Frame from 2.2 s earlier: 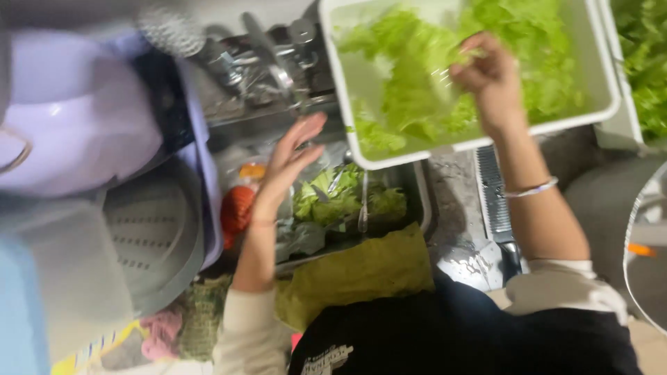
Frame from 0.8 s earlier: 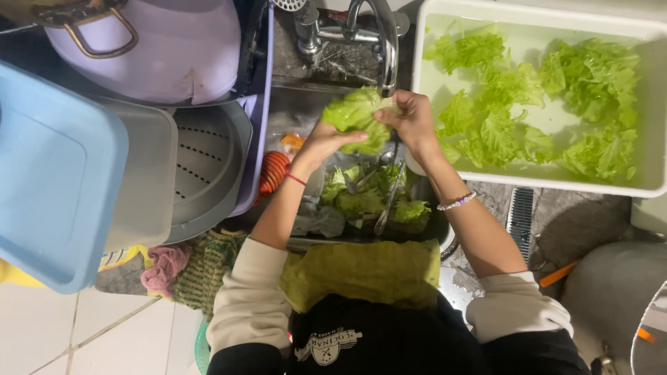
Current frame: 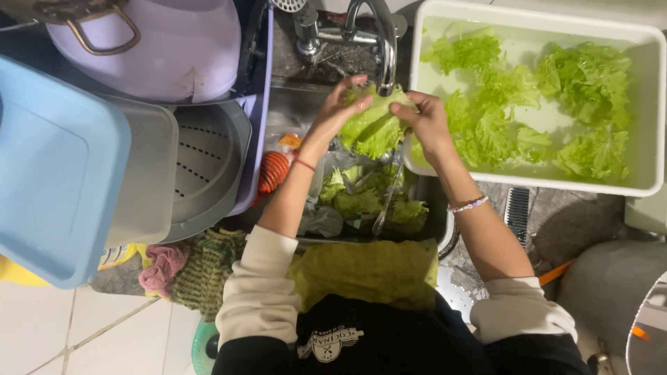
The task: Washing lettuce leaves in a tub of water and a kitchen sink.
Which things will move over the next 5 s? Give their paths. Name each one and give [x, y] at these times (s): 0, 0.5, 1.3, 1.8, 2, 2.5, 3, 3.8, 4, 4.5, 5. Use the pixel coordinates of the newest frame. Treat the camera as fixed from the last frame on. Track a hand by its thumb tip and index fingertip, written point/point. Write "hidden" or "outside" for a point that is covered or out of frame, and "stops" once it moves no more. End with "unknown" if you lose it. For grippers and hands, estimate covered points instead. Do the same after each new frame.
green lettuce leaf: [490, 133] [490, 133] [490, 133] [490, 133] [490, 133] [476, 139] [403, 113] [350, 131] [354, 120] stops
left hand: [369, 92]/[370, 83] [366, 118]/[362, 89] [306, 191]/[316, 174] [313, 196]/[321, 178] [317, 199]/[328, 179] [319, 198]/[330, 177] [354, 137]/[357, 114] [361, 111]/[358, 105] [360, 110]/[357, 96] [358, 110]/[355, 101] [360, 116]/[353, 103]
right hand: [391, 106]/[392, 107] [411, 98]/[418, 84] unknown

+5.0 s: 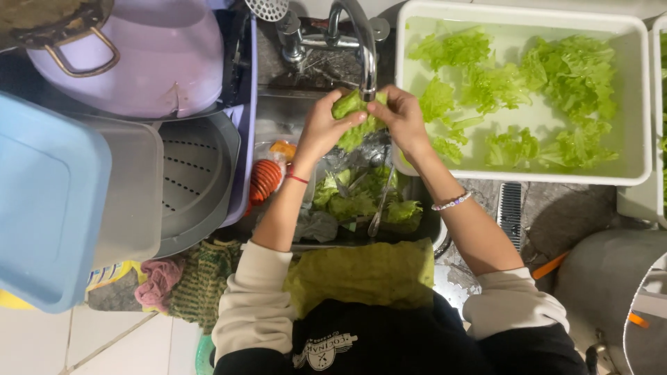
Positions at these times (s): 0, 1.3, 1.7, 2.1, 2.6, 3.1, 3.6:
large bunch of lettuce leaves: [575, 76] [575, 76] [575, 76] [575, 76] [548, 70] [556, 76] [555, 100]
left hand: [366, 116]/[358, 104] [329, 147]/[335, 134] [326, 154]/[332, 140] [320, 160]/[326, 146] [318, 162]/[323, 149] [318, 167]/[323, 154] [318, 168]/[324, 156]

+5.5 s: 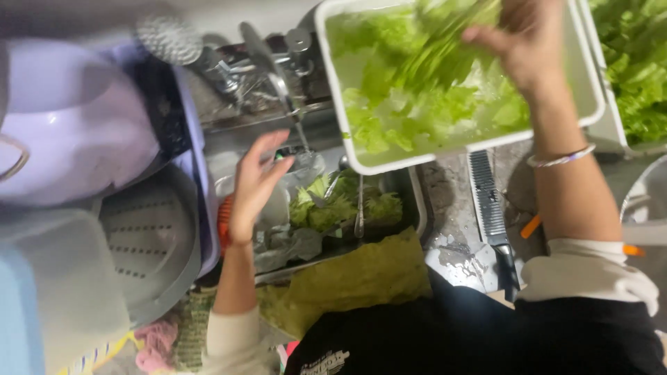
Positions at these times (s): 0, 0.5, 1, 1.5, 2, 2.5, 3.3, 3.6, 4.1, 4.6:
large bunch of lettuce leaves: [443, 47] [286, 132] [293, 126] [298, 142] [300, 148] [285, 144] outside hidden hidden hidden
left hand: [291, 160]/[286, 135] [310, 120]/[304, 108] [311, 120]/[303, 106] [312, 123]/[306, 110] [297, 115]/[288, 114] [288, 118]/[286, 114] [299, 173]/[303, 157] [303, 181]/[307, 163] [299, 191]/[302, 173] [305, 192]/[308, 174]
right hand: [440, 31]/outside [317, 121]/[313, 106] [320, 107]/[324, 97] [325, 118]/[322, 96] [315, 126]/[332, 108] [314, 104]/[333, 118] outside unknown

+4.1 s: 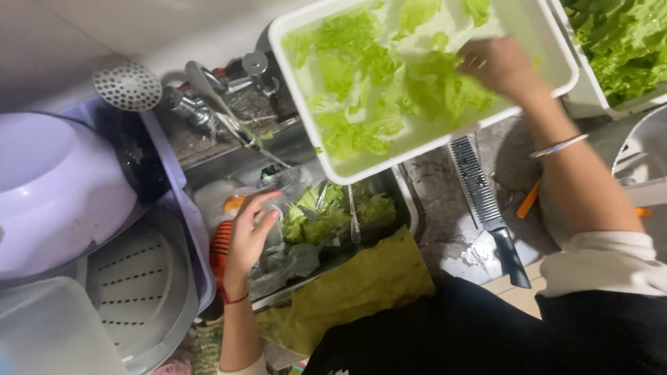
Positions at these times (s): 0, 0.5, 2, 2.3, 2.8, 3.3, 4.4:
small green lettuce leaf: hidden [432, 83] [425, 93] [407, 73] [277, 142] [278, 153] hidden
left hand: [276, 212]/[277, 194] [281, 213]/[282, 195] [278, 213]/[280, 195] [283, 203]/[285, 185] [272, 134]/[270, 137] [276, 154]/[267, 150] [285, 179]/[283, 166]
right hand: [457, 72]/[461, 58] [369, 60]/[379, 24] [419, 97]/[419, 95] [408, 76]/[411, 81] [288, 143]/[285, 132] [276, 157]/[275, 152] unknown

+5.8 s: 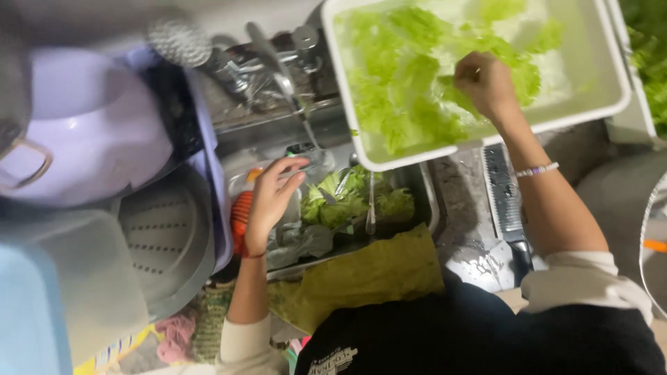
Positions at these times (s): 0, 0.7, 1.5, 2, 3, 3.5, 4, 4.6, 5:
pale-stemmed lettuce leaf: [454, 92] [306, 137] [308, 130] [312, 140] [346, 148] hidden hidden hidden hidden
small frilly lettuce leaf: hidden [492, 62] [492, 62] [492, 62] [492, 62] [492, 62] [492, 62] [484, 53] [316, 137]
left hand: [301, 174]/[303, 161] [304, 129]/[298, 120] [313, 131]/[302, 116] [308, 128]/[302, 124] [314, 169]/[307, 149] [302, 186]/[304, 174] [299, 190]/[302, 179] [289, 192]/[291, 180] [308, 135]/[308, 132]
right hand: [456, 83]/[457, 75] [313, 135]/[312, 130] [311, 121]/[313, 118] [313, 130]/[314, 126] [356, 149]/[353, 135] unknown

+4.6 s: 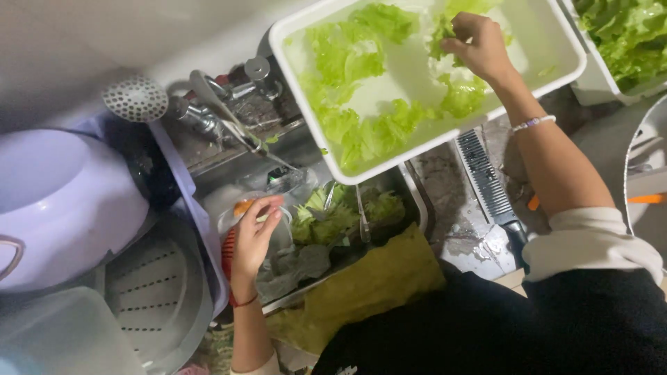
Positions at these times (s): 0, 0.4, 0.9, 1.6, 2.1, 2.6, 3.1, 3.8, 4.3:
small frilly lettuce leaf: [446, 40] [294, 155] [285, 162] [308, 160] [579, 5] hidden hidden hidden hidden
left hand: [279, 213]/[279, 201] [287, 154]/[287, 150] [280, 155]/[274, 152] [298, 184]/[284, 153] [291, 192]/[291, 170] [281, 206]/[278, 184] [287, 205]/[283, 184] [291, 207]/[288, 186] [295, 206]/[292, 186]
right hand: [442, 47]/[452, 39] [292, 166]/[290, 159] [286, 166]/[288, 162] [315, 154]/[308, 146] outside unknown

